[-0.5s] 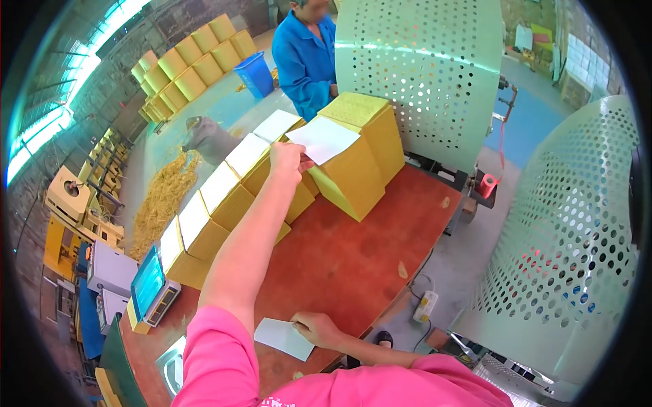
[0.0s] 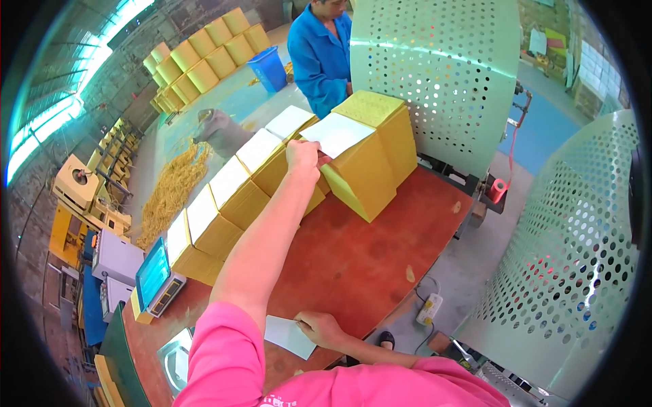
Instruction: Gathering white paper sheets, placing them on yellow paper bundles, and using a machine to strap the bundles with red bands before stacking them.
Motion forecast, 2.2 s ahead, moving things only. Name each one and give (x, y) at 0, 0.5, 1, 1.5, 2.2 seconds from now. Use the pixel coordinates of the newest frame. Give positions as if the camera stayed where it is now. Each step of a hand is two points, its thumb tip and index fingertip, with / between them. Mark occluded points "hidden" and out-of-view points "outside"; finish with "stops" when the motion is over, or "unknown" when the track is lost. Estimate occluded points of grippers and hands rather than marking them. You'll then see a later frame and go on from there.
white paper sheet: (337, 133) (344, 138) (345, 140) (352, 182) (278, 326)
white paper sheet: (289, 336) (298, 326) (371, 212) (374, 247) (356, 366)
yellow paper bundle: (357, 169) (357, 169) (354, 165) (357, 211) (313, 350)
left hand: (319, 145)/(317, 141) (316, 145)/(308, 149) (338, 123)/(330, 126) (345, 162)/(343, 161) (276, 321)/(276, 296)
right hand: (300, 323)/(298, 320) (319, 315)/(316, 312) (390, 206)/(387, 196) (392, 244)/(392, 229) (357, 367)/(355, 358)

